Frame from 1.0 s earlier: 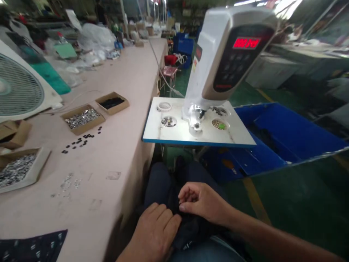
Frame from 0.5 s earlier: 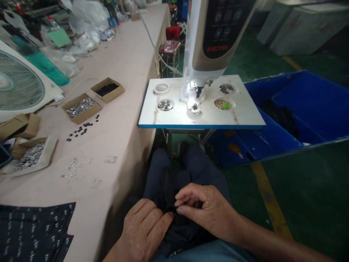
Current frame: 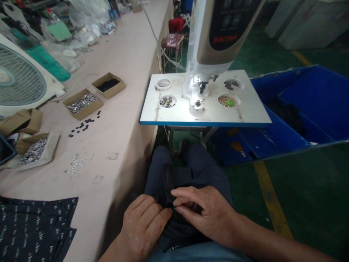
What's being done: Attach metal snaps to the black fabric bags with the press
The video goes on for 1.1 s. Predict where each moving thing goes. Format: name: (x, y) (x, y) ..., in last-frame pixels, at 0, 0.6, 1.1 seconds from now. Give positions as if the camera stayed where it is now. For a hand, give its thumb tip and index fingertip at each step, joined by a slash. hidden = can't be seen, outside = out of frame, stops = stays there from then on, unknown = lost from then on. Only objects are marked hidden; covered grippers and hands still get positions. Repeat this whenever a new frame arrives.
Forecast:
black printed fabric bag: (178, 226) (176, 215) (176, 201)
left hand: (164, 218)/(173, 213) (164, 211)/(171, 210) (175, 209)/(174, 209)
right hand: (181, 207)/(171, 195) (178, 244)/(168, 198) (185, 205)/(168, 191)

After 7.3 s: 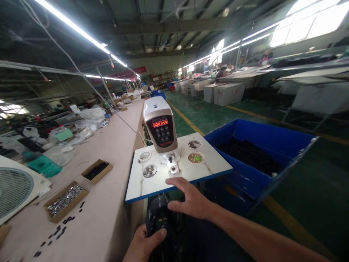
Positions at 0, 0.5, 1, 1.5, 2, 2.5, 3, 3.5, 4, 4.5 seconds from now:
black printed fabric bag: (164, 226) (186, 233) (183, 221) (178, 214) (179, 199) (181, 194) stops
left hand: (168, 227)/(170, 231) (181, 226)/(174, 232) (178, 205)/(175, 210) (176, 197)/(177, 198) (175, 170)/(175, 173) (173, 167)/(173, 168) (173, 165)/(173, 168) (174, 166)/(173, 168) stops
right hand: (169, 202)/(166, 182) (184, 230)/(181, 220) (183, 203)/(184, 203) (176, 191)/(179, 196) (174, 168)/(176, 170) (173, 163)/(174, 165) stops

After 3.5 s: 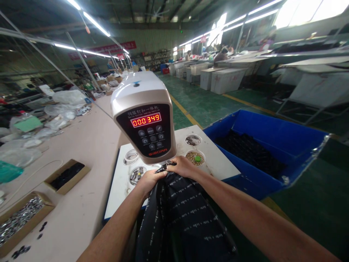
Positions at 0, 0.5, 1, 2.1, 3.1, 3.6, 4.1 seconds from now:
black printed fabric bag: (179, 213) (178, 212) (179, 213) (176, 210) (177, 204) (176, 201) (173, 207)
left hand: (168, 173)/(168, 173) (166, 175)/(167, 175) (166, 175)/(166, 176) (163, 173)/(162, 173) (161, 171)/(161, 173) (160, 169)/(161, 172) (155, 170)/(157, 168)

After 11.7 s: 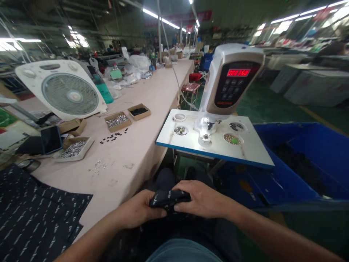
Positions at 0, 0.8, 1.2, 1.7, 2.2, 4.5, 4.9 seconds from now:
black printed fabric bag: (170, 215) (162, 215) (161, 213) (164, 209) (165, 207) hidden hidden
left hand: (165, 216)/(157, 217) (160, 209)/(165, 204) (159, 199)/(162, 200) (152, 204)/(161, 189) (162, 198)/(165, 191) unknown
right hand: (178, 209)/(174, 200) (167, 199)/(166, 201) (167, 192)/(165, 194) (167, 183)/(163, 183) (166, 180)/(164, 182) (128, 131)/(128, 133) (129, 135)/(129, 137)

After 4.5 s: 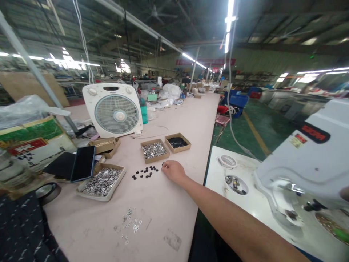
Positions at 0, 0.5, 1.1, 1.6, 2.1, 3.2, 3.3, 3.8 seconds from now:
small metal snap: (162, 167) (168, 183) outside hidden hidden hidden hidden hidden
right hand: (164, 169)/(163, 169) (170, 181)/(169, 182) outside unknown

